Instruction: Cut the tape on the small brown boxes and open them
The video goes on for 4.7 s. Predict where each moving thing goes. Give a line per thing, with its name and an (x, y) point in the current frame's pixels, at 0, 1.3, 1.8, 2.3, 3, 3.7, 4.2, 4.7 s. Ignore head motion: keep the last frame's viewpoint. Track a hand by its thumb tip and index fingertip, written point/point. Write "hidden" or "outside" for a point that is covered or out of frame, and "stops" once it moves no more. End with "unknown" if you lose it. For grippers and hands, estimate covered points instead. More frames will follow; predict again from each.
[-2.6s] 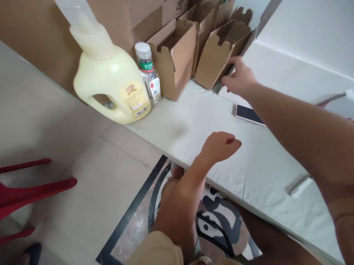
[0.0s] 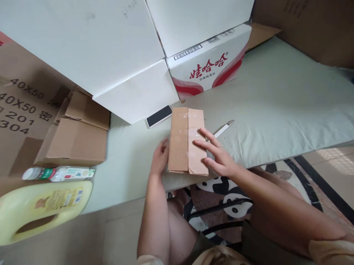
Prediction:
small brown cardboard box: (188, 141) (169, 145) (168, 145) stops
right hand: (202, 160)/(193, 141) (205, 141)/(207, 140) stops

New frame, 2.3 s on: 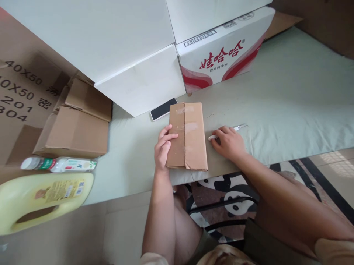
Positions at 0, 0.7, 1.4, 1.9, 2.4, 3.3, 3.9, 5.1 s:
small brown cardboard box: (187, 136) (187, 136) (187, 136) (187, 137) (187, 137) (194, 136) (188, 136) (187, 136)

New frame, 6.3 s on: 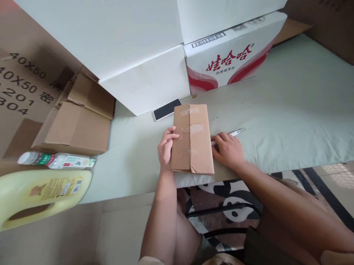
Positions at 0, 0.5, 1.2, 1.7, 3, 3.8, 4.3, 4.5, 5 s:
small brown cardboard box: (192, 138) (192, 138) (192, 139) (194, 138) (195, 138) (197, 138) (184, 139) (182, 138) (189, 128)
white utility knife: (231, 135) (231, 135) (231, 135) (231, 135) (231, 135) (231, 135) (218, 130) (213, 133) (216, 127)
left hand: (171, 138)/(176, 139) (171, 139)/(176, 139) (171, 139)/(177, 140) (172, 138)/(177, 140) (172, 137)/(177, 139) (180, 148)/(181, 135) (162, 145)/(161, 135) (159, 145)/(158, 133) (153, 139)/(163, 130)
right hand: (212, 145)/(212, 142) (212, 145)/(213, 142) (212, 145)/(212, 142) (212, 144)/(213, 143) (212, 145)/(213, 144) (213, 145)/(213, 143) (211, 151)/(209, 150) (209, 158)/(205, 157) (212, 157)/(207, 138)

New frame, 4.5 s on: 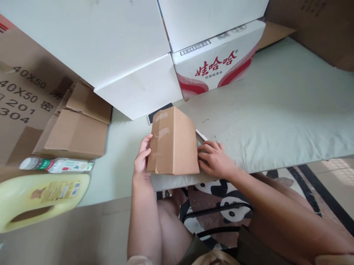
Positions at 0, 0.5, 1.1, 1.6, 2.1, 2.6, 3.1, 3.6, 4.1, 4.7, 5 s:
small brown cardboard box: (173, 141) (178, 132) (179, 130) (178, 130) (178, 131) (178, 131) (179, 130) (179, 131) (183, 131) (175, 129) (179, 129)
white utility knife: (201, 136) (203, 131) (203, 131) (203, 131) (203, 131) (203, 131) (203, 131) (203, 131) (206, 133) (209, 135) (221, 131)
left hand: (150, 148)/(150, 137) (144, 144)/(154, 134) (147, 146)/(155, 137) (150, 143)/(155, 135) (153, 143)/(156, 136) (152, 142)/(156, 136) (153, 142)/(157, 136) (152, 142)/(157, 136) (162, 149)/(155, 132) (155, 145)/(151, 134) (157, 142)/(155, 133)
right hand: (199, 160)/(196, 159) (200, 158)/(195, 141) (200, 154)/(200, 133) (203, 154)/(197, 133) (203, 155)/(197, 135) (203, 155)/(197, 135) (203, 155)/(197, 135) (203, 155)/(197, 135) (206, 150)/(207, 130) (219, 139)/(214, 129) (225, 135)/(225, 133)

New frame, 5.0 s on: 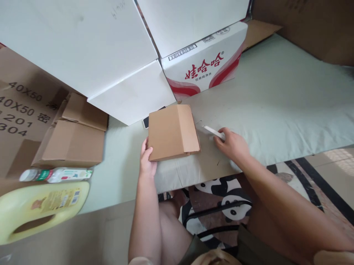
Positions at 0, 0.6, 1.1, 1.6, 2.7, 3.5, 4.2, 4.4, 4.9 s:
small brown cardboard box: (173, 132) (173, 132) (174, 132) (175, 131) (201, 131) (199, 140) (181, 116) (181, 114) (186, 112)
white utility knife: (213, 132) (202, 137) (201, 146) (212, 141) (242, 117) (236, 118) (219, 126) (217, 132) (209, 133)
left hand: (151, 147)/(149, 138) (155, 149)/(153, 138) (153, 148)/(155, 139) (152, 148)/(154, 138) (154, 143)/(154, 137) (166, 143)/(168, 137) (181, 141)/(169, 132) (180, 139)/(170, 131) (182, 143)/(174, 131)
right hand: (217, 135)/(218, 133) (212, 144)/(203, 137) (214, 155)/(205, 146) (226, 154)/(214, 143) (237, 127)/(238, 135) (229, 124)/(230, 135) (222, 137)/(221, 135) (219, 143)/(217, 136) (212, 141)/(209, 141)

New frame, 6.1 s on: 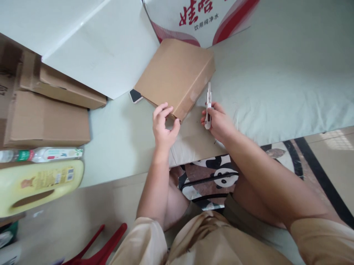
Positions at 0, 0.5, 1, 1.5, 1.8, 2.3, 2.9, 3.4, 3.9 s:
small brown cardboard box: (176, 79) (169, 81) (168, 81) (168, 82) (167, 82) (169, 82) (168, 83) (168, 83) (173, 83)
white utility knife: (209, 105) (203, 106) (197, 118) (194, 128) (208, 118) (202, 107) (202, 109) (199, 116) (217, 113)
right hand: (205, 110)/(206, 106) (202, 112)/(199, 109) (200, 125)/(197, 130) (198, 136)/(197, 140) (213, 127)/(211, 131) (202, 118)/(200, 118) (203, 118)/(201, 118) (204, 123)/(202, 127) (225, 120)/(220, 118)

